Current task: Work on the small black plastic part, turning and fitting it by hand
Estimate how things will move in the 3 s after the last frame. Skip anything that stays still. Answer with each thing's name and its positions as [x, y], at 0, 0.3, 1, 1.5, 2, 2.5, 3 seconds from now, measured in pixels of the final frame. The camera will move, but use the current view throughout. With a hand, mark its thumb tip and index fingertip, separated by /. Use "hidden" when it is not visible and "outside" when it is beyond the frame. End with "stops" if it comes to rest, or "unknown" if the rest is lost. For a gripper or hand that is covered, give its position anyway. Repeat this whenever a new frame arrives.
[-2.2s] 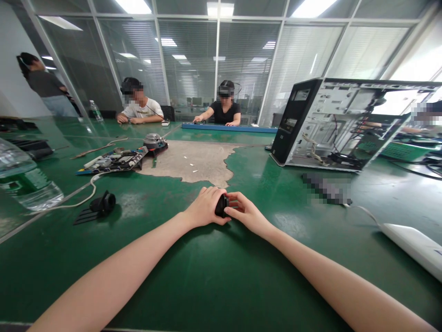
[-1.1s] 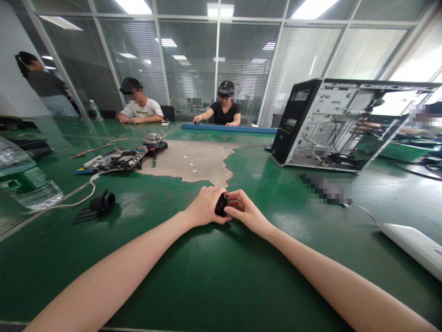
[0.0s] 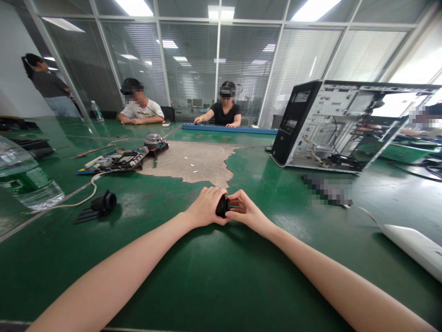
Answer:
right hand: [228, 215]/[231, 202] [227, 210]/[230, 201] [228, 209]/[230, 201] [227, 213]/[230, 201] [231, 208]/[231, 198] [232, 206]/[229, 197] [224, 211]/[226, 202]

